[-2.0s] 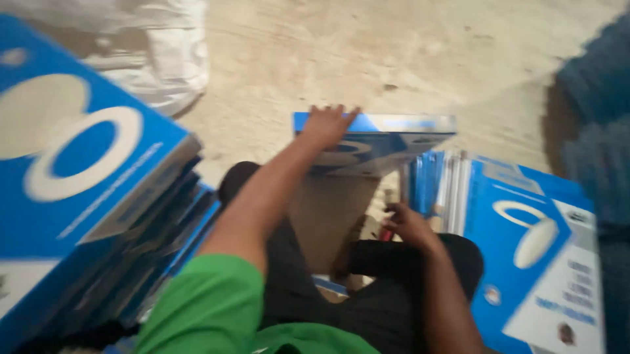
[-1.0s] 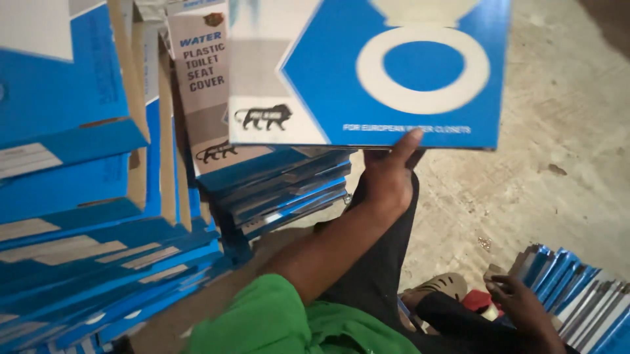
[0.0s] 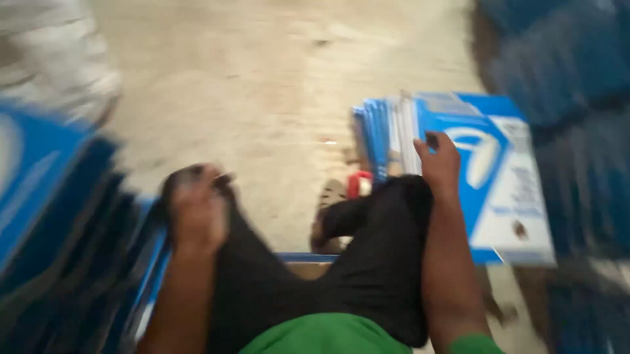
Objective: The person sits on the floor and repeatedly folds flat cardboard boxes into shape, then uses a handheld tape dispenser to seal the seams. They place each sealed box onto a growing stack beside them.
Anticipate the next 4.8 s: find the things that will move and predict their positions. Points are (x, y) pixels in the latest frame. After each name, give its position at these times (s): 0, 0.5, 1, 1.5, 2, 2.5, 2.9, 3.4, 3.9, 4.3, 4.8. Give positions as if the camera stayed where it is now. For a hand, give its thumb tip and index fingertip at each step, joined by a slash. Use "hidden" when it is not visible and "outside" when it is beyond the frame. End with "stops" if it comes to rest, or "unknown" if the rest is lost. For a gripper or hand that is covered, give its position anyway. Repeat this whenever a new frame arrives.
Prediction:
blue and white toilet seat cover box: (482, 179) (495, 151) (560, 77) (407, 58) (252, 108) (242, 119) (236, 126) (255, 122) (270, 145) (314, 182) (277, 144)
left hand: (218, 178)/(216, 174) (259, 168)/(251, 167) (283, 161)/(273, 157) (269, 93)/(238, 69) (207, 100)/(190, 106) (200, 97)/(182, 113) (200, 102)/(177, 117) (199, 120)/(160, 114) (208, 154)/(182, 141) (195, 203)/(190, 196) (195, 181)/(189, 167)
right hand: (417, 146)/(429, 138) (432, 212)/(446, 201) (563, 182)/(570, 165) (456, 107)/(458, 95) (382, 95)/(381, 93) (301, 132)/(300, 91) (307, 137)/(293, 106) (432, 141)/(428, 138) (383, 232)/(380, 231) (374, 215)/(371, 214) (384, 217)/(378, 214)

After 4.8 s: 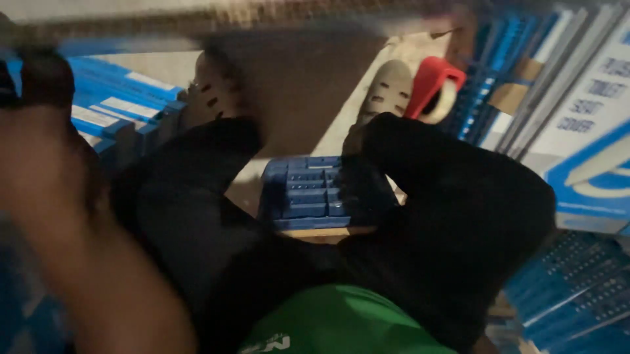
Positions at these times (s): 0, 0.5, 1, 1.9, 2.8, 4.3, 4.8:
blue and white toilet seat cover box: (276, 22) (273, 43) (235, 81) (208, 77) (246, 64) (266, 33) (256, 43)
left hand: (65, 73)/(45, 38) outside outside (131, 35)/outside (149, 50)/outside outside outside
right hand: (397, 170)/(393, 161) (576, 258)/(607, 244) (310, 87)/outside (201, 38)/(206, 26) (145, 9)/outside (483, 45)/(561, 9) (482, 42)/(534, 9)

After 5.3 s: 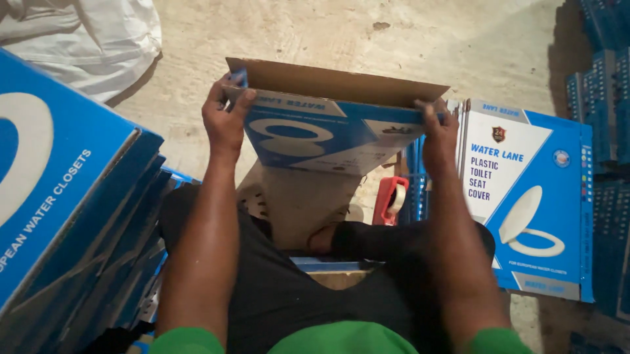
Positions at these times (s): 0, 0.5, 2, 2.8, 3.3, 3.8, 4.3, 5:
blue and white toilet seat cover box: (330, 126) (333, 130) (326, 137) (341, 149) (341, 142) (348, 132) (342, 137) (358, 132)
left hand: (255, 92)/(237, 75) (265, 97)/(256, 82) (272, 110)/(253, 88) (312, 142)/(326, 97) (326, 137)/(340, 95) (371, 128)/(398, 114) (352, 126)/(363, 107) (352, 134)/(361, 117)
right hand: (429, 109)/(424, 101) (430, 102)/(433, 101) (348, 149)/(345, 104) (353, 138)/(350, 101) (392, 134)/(402, 101) (425, 132)/(460, 94) (396, 231)/(398, 229) (373, 214)/(386, 210)

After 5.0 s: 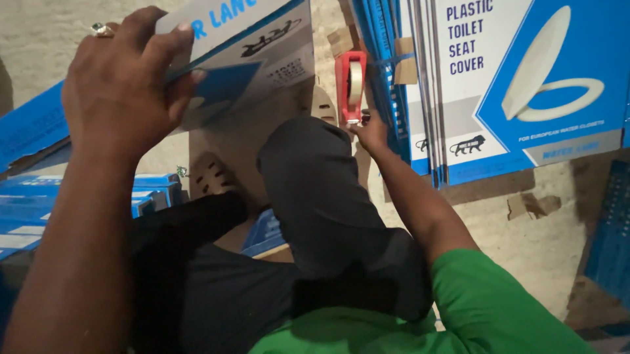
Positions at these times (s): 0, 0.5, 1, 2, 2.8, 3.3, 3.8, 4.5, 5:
blue and white toilet seat cover box: (197, 74) (202, 75) (196, 76) (200, 83) (173, 99) (166, 101) (172, 95) (181, 99) (193, 80)
left hand: (193, 81)/(182, 46) (194, 82)/(184, 48) (192, 81)/(181, 45) (178, 78)/(165, 57) (201, 79)/(203, 38) (194, 81)/(203, 47) (193, 81)/(202, 48) (199, 91)/(208, 54) (192, 113)/(166, 57)
right hand: (349, 128)/(365, 114) (352, 113)/(354, 114) (355, 111)/(361, 114) (364, 132)/(365, 131) (381, 70)/(380, 73) (262, 31)/(273, 45) (272, 42)/outside outside (308, 23)/outside

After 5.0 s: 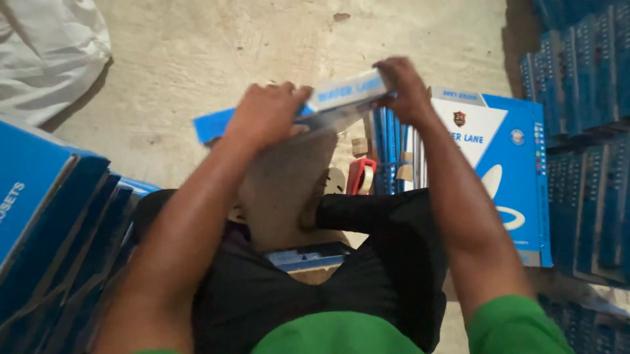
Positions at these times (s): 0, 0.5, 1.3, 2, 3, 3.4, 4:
blue and white toilet seat cover box: (300, 113) (298, 92) (290, 100) (275, 104) (277, 105) (312, 82) (306, 77)
left hand: (301, 129)/(301, 94) (241, 112)/(245, 87) (239, 115)/(254, 94) (233, 117)/(249, 95) (237, 112)/(248, 93) (262, 116)/(264, 98) (257, 113)/(263, 97)
right hand: (373, 105)/(374, 63) (385, 167)/(387, 163) (361, 184)/(362, 188) (362, 182)/(362, 190) (359, 200)/(359, 202) (398, 128)/(396, 129) (276, 92)/(282, 103)

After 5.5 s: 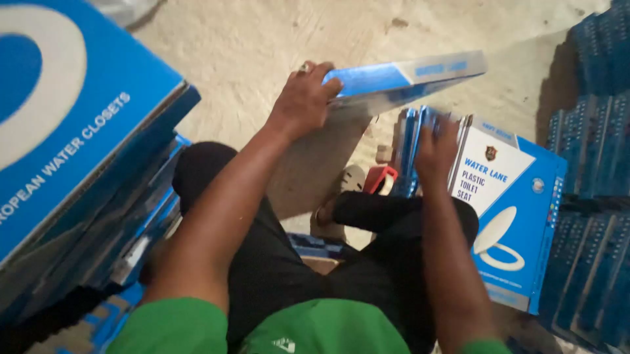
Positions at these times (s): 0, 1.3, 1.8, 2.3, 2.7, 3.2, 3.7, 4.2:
blue and white toilet seat cover box: (389, 87) (375, 77) (136, 27) outside outside (15, 33) hidden hidden
blue and white toilet seat cover box: (504, 211) (504, 211) (504, 211) (504, 211) (504, 211) (504, 211) (535, 228) outside
left hand: (333, 103)/(338, 84) (363, 85)/(349, 54) (243, 158)/(216, 149) (228, 184)/(196, 168) (274, 173)/(264, 166) (270, 180)/(258, 175) (320, 172)/(309, 169) (350, 177)/(344, 173)
right hand: (422, 125)/(433, 112) (399, 201)/(400, 192) (363, 173)/(356, 124) (182, 49)/(159, 41) (98, 28)/(112, 26) (444, 120)/(462, 99) (462, 253)/(491, 249) (622, 311)/(622, 308)

